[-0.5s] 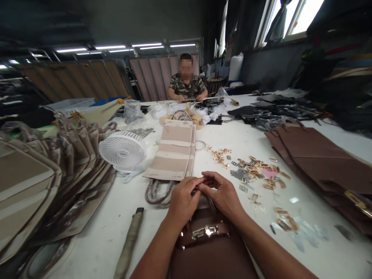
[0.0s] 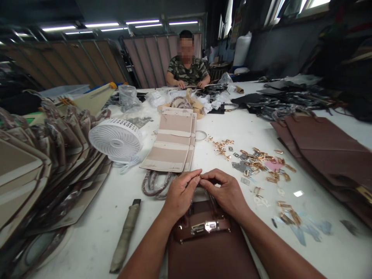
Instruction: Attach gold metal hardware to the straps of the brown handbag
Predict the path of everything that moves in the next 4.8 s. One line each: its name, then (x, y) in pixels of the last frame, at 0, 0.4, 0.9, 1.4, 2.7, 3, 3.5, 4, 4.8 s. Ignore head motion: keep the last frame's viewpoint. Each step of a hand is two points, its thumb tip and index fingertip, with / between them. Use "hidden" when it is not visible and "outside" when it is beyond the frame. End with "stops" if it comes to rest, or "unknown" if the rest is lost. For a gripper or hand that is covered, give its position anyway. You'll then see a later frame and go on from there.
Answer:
left hand: (198, 178)/(202, 171) (196, 178)/(197, 176) (198, 180)/(199, 177) (200, 181)/(202, 177) (202, 184)/(204, 178) (201, 184)/(203, 179) (200, 186)/(202, 181) (200, 185)/(202, 179) (202, 187)/(205, 180)
right hand: (202, 180)/(201, 180) (206, 179)/(203, 178) (204, 183)/(200, 182) (206, 179)/(203, 182) (207, 181)/(206, 183) (207, 183)/(207, 186) (205, 187)/(207, 188) (207, 186)/(206, 184) (209, 179)/(207, 185)

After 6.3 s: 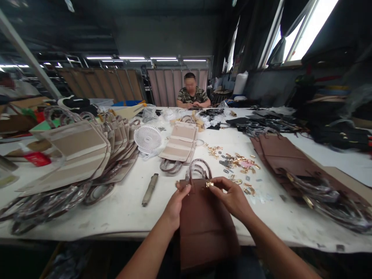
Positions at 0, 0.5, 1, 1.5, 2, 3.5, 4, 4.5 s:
gold metal strap clip: (209, 184) (207, 186) (204, 186) (204, 188) (214, 188) (203, 190) hidden hidden
right hand: (210, 186)/(209, 185) (210, 187)/(204, 184) (206, 186)/(201, 185) (207, 188)/(200, 187) (210, 189)/(202, 187) (204, 191)/(201, 193) (205, 193)/(205, 196) (199, 234)/(202, 200)

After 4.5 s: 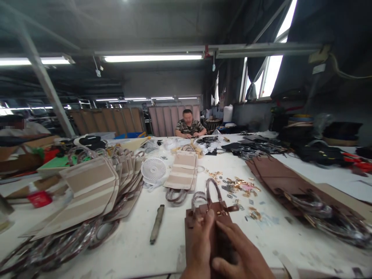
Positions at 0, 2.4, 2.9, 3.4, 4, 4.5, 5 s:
brown leather handbag: (214, 244) (219, 242) (219, 242) (219, 242) (217, 245) (213, 250) (212, 254)
small metal hardware piece: hidden hidden hidden (262, 215) (229, 223) (211, 226) hidden
right hand: (217, 261)/(215, 223) (260, 219)/(257, 211) (263, 218)/(261, 218) (266, 218)/(263, 217) (229, 224)/(230, 225) (213, 227)/(209, 227) (214, 233)/(215, 236)

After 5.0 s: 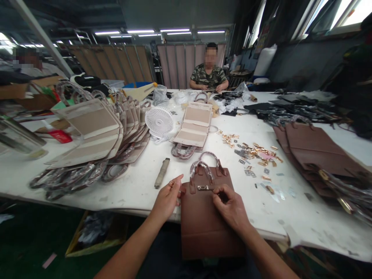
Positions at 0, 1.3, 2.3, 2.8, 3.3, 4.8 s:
brown leather handbag: (209, 212) (212, 204) (211, 204) (214, 204) (220, 203) (227, 201)
left hand: (181, 180)/(182, 177) (200, 173)/(204, 171) (199, 174)/(205, 174) (201, 173)/(205, 171) (204, 171)/(205, 169) (228, 183)/(227, 180)
right hand: (215, 194)/(215, 196) (207, 182)/(205, 179) (207, 180)/(204, 182) (207, 177)/(206, 177) (208, 177)/(209, 177) (273, 190)/(270, 189)

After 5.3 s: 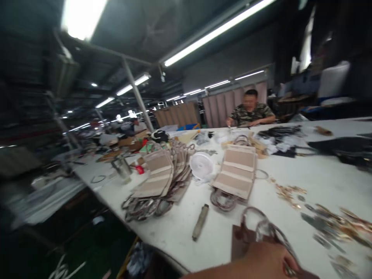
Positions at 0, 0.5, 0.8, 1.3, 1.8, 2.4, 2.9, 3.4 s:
brown leather handbag: (269, 267) (247, 250) outside outside outside outside outside outside
left hand: outside/(296, 273) (294, 256)/(287, 247) (302, 276)/(300, 257) (303, 273)/(297, 255) (303, 274)/(299, 259) (302, 265)/(301, 260) (306, 266)/(310, 273) (303, 265)/(308, 263)

